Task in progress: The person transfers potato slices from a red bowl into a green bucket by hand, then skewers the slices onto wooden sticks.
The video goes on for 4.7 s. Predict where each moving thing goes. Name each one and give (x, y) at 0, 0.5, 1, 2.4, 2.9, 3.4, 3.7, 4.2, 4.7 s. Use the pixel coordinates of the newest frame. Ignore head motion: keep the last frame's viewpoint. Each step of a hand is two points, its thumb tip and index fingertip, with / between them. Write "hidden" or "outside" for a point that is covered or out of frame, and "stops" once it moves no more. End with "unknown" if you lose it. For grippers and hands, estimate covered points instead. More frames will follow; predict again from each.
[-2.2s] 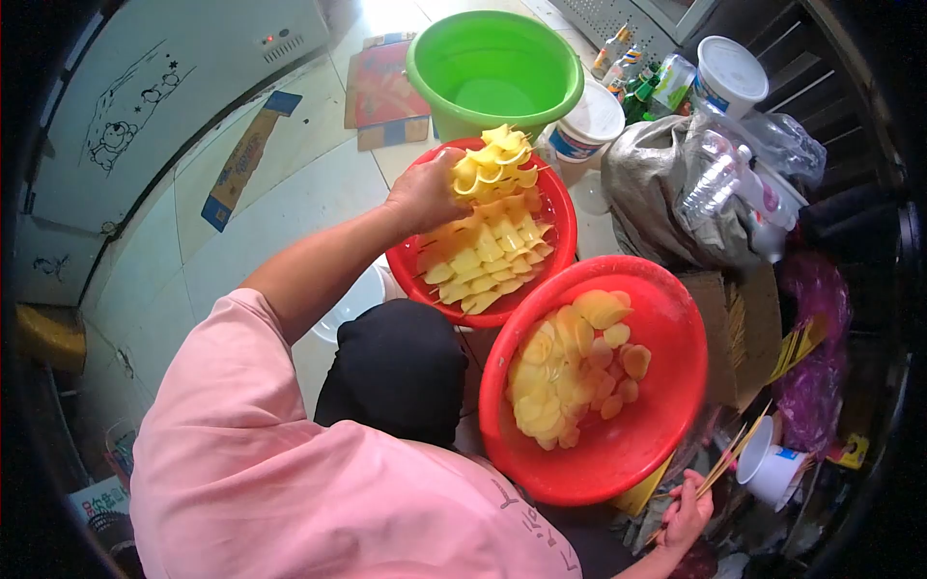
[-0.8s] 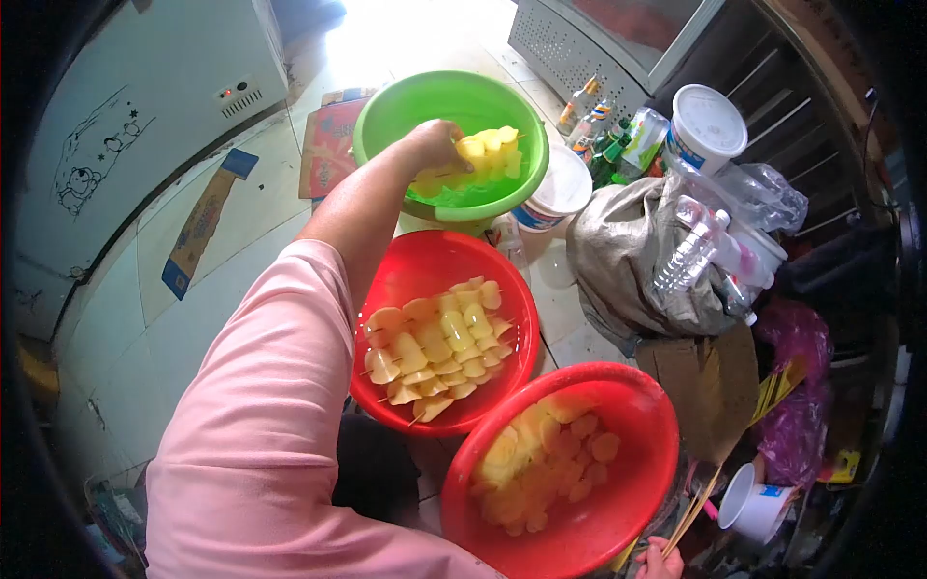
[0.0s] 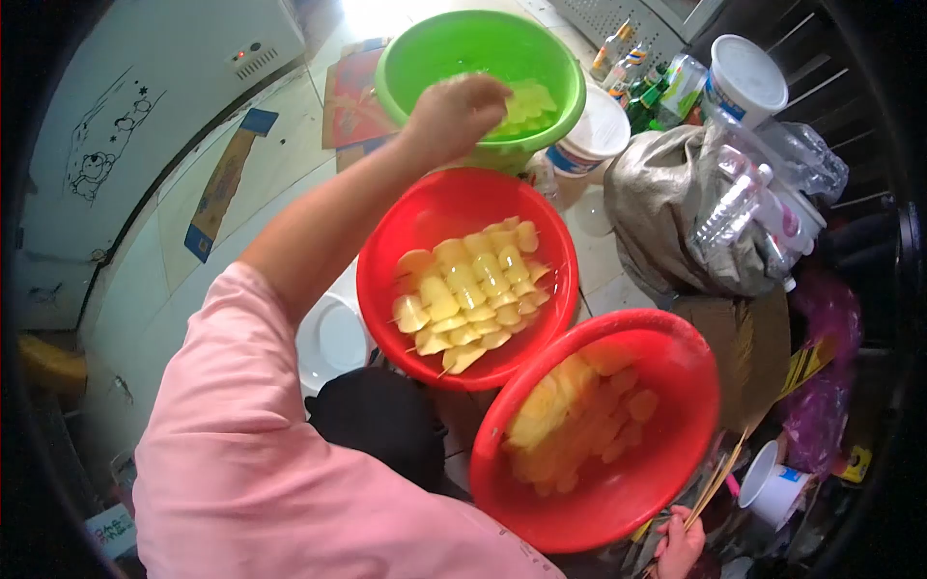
bunch of skewered potato slices: (466, 279) (469, 280) (468, 285) (464, 242) (485, 238) (508, 56) (493, 50) (495, 84) (485, 131)
bundle of bare wooden skewers: (705, 495) (704, 500) (700, 497) (688, 483) (686, 489) (686, 486) (689, 480) stops
left hand: (498, 120)/(493, 94) (466, 296)/(477, 259) (460, 307)/(474, 267) (447, 285)/(461, 237) (426, 262)/(449, 214) (480, 100)/(493, 32) (477, 65)/(494, 23) (458, 85)/(470, 58) (473, 270)/(470, 224)
right hand: (674, 516)/(675, 509) (673, 522)/(673, 514) (667, 523)/(668, 515) (656, 521)/(659, 511) (656, 525)/(660, 514) (659, 523)/(662, 514) (660, 516)/(662, 507) stops

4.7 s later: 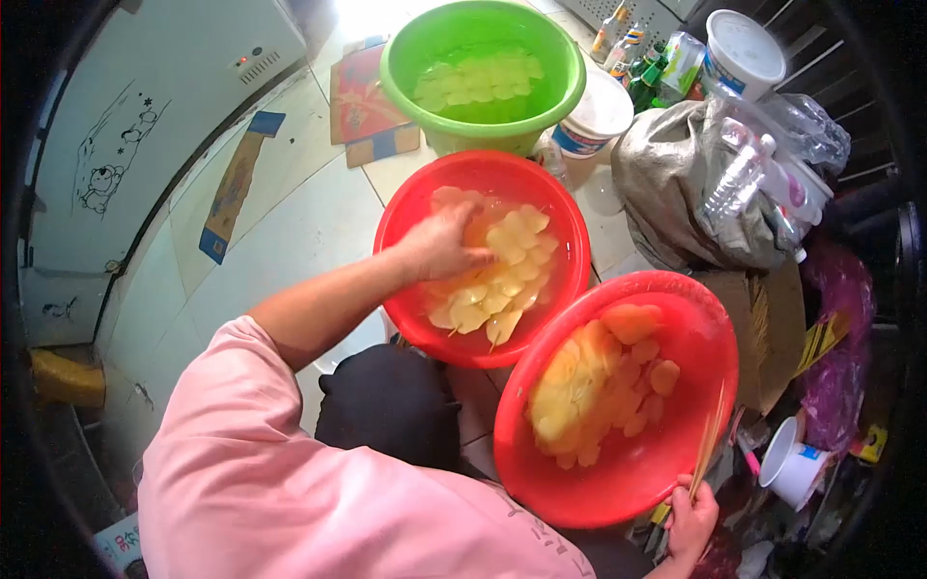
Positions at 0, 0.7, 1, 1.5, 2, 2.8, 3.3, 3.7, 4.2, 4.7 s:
bunch of skewered potato slices: (501, 272) (504, 283) (510, 287) (527, 285) (523, 280) (514, 239) (508, 242) (487, 78) (503, 84) (498, 99)
bundle of bare wooden skewers: (704, 450) (700, 457) (697, 456) (689, 455) (683, 454) (680, 456) (680, 455) (678, 449) (676, 445) (670, 445)
left hand: (487, 249)/(481, 204) (495, 298)/(487, 273) (522, 288)/(523, 286) (536, 269)/(553, 278) (531, 274)/(545, 269) (465, 264)/(496, 214) (457, 269)/(486, 219) (445, 115)/(454, 42) (476, 82)/(511, 55) (482, 68)/(484, 43)
right hand: (680, 490)/(681, 479) (675, 498)/(677, 487) (673, 499)/(676, 488) (668, 499)/(672, 487) (665, 495)/(669, 486) (664, 499)/(668, 490) (663, 500)/(667, 490) (664, 497)/(668, 488) (664, 488)/(667, 483) (661, 486)/(664, 480)

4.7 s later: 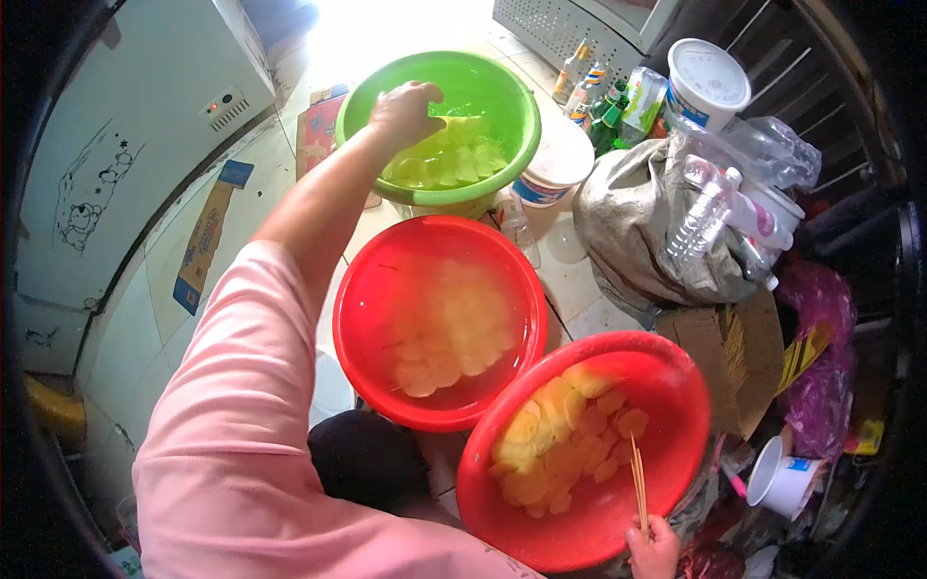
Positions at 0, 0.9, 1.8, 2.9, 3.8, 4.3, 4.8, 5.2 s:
bunch of skewered potato slices: (455, 327) (455, 327) (455, 327) (456, 328) (456, 333) (459, 332) (454, 307) (445, 293)
bundle of bare wooden skewers: (640, 491) (638, 485) (636, 498) (629, 496) stops
left hand: (434, 127)/(436, 100) (442, 175)/(446, 156) (437, 295)/(422, 289) (447, 341)/(453, 330) (451, 346)/(467, 340) (450, 349)/(469, 337) (428, 348)/(435, 309) (423, 353)/(412, 296)
right hand: (633, 530)/(637, 523) (631, 529)/(634, 520) (626, 543)/(634, 530) (623, 543)/(630, 530) stops

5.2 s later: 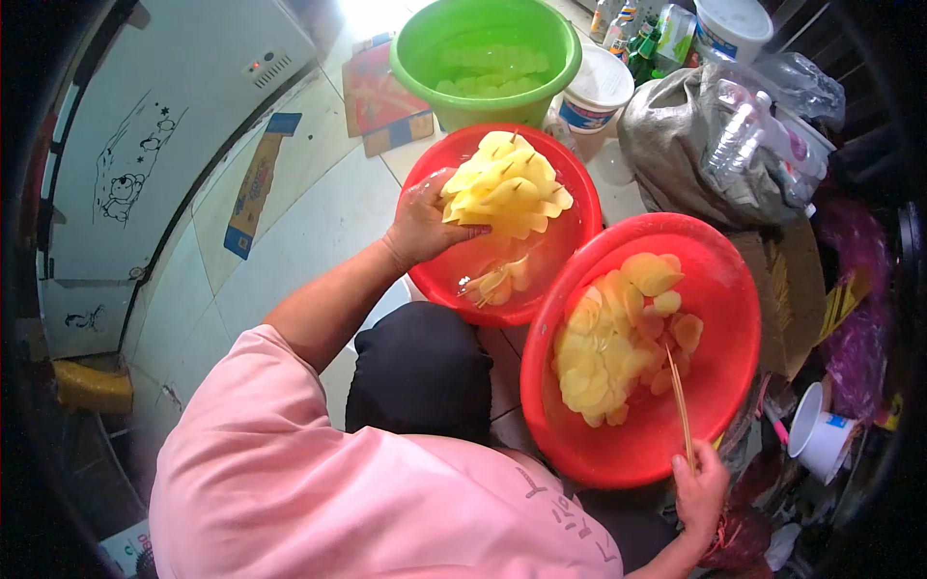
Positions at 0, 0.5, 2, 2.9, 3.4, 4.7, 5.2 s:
bunch of skewered potato slices: (505, 185) (492, 160) (496, 43) (486, 61) stops
bunch of skewered potato slices: (500, 281) (500, 281) (500, 281) (500, 281) (516, 259) (519, 243) (525, 256)
bundle of bare wooden skewers: (681, 408) (684, 410) (674, 399) (672, 402) (671, 408) (670, 424) (669, 424)
left hand: (487, 232)/(476, 179) (485, 216)/(460, 158) (479, 60)/(472, 29) (501, 226)/(485, 190) (523, 260)/(520, 239) (515, 223)/(497, 213) (539, 238)/(523, 237)
right hand: (677, 464)/(687, 448) (679, 465)/(687, 451) (675, 437)/(681, 431) (670, 452)/(677, 439) (670, 458)/(677, 445) (672, 466)/(681, 454) (671, 466)/(680, 452)

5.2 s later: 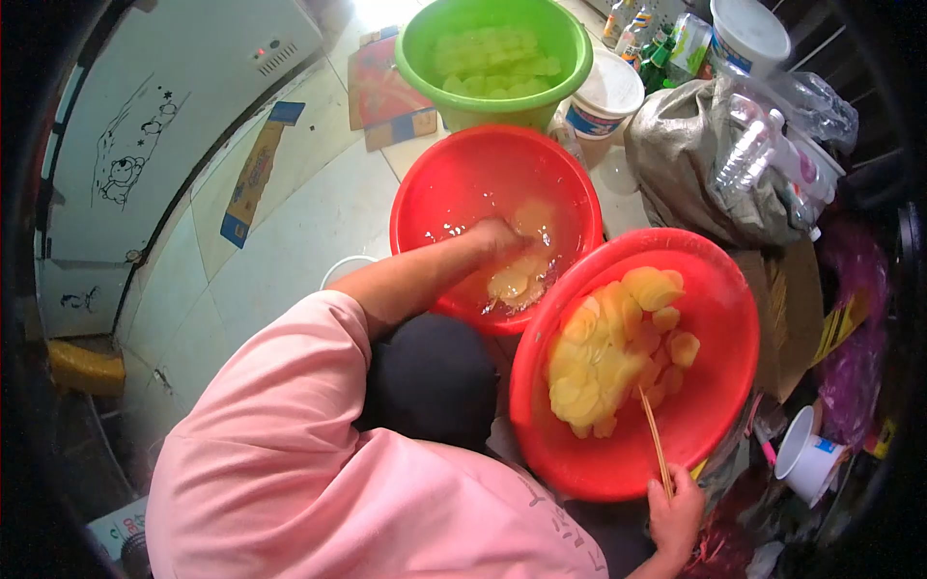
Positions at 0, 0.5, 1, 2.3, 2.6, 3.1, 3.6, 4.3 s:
bunch of skewered potato slices: (521, 263) (520, 265) (521, 270) (530, 265) (521, 249) (492, 210) (482, 197) (492, 212)
left hand: (537, 246)/(521, 243) (537, 252)/(539, 258) (549, 257)/(554, 266) (556, 255)/(556, 250) (534, 252)/(526, 237) (495, 237)/(481, 187) (491, 236)/(465, 163) (494, 250)/(463, 167)

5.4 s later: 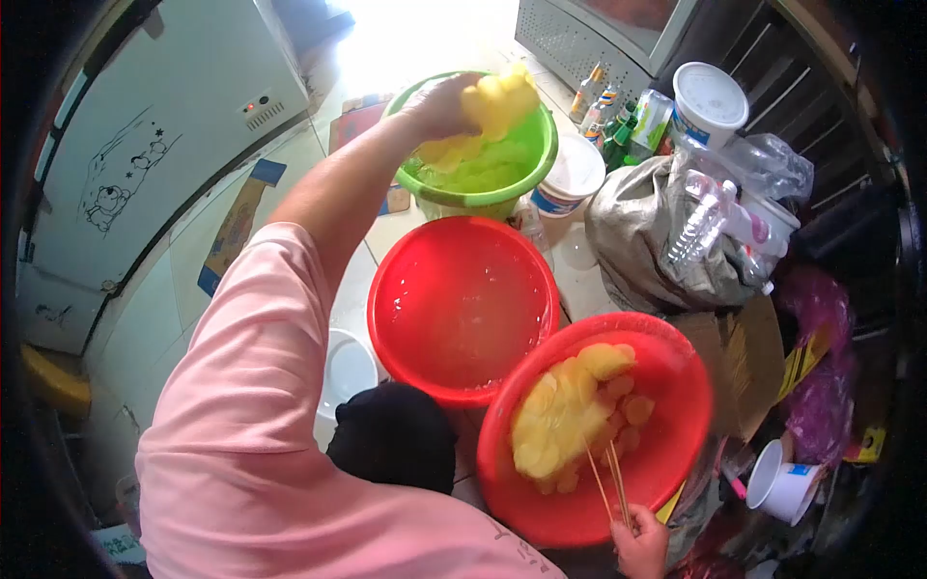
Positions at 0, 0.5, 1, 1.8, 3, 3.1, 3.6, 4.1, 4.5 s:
bunch of skewered potato slices: (485, 113) (490, 153) (471, 169) stops
bunch of skewered potato slices: hidden hidden hidden hidden hidden hidden (481, 355) (484, 344) (473, 328)
left hand: (478, 128)/(481, 81) (477, 175)/(490, 140) (466, 183)/(477, 173) (468, 276)/(473, 255) (492, 325)/(502, 333) (492, 332)/(495, 332) (485, 352)/(489, 349) (506, 337)/(509, 335) (482, 333)/(491, 297)

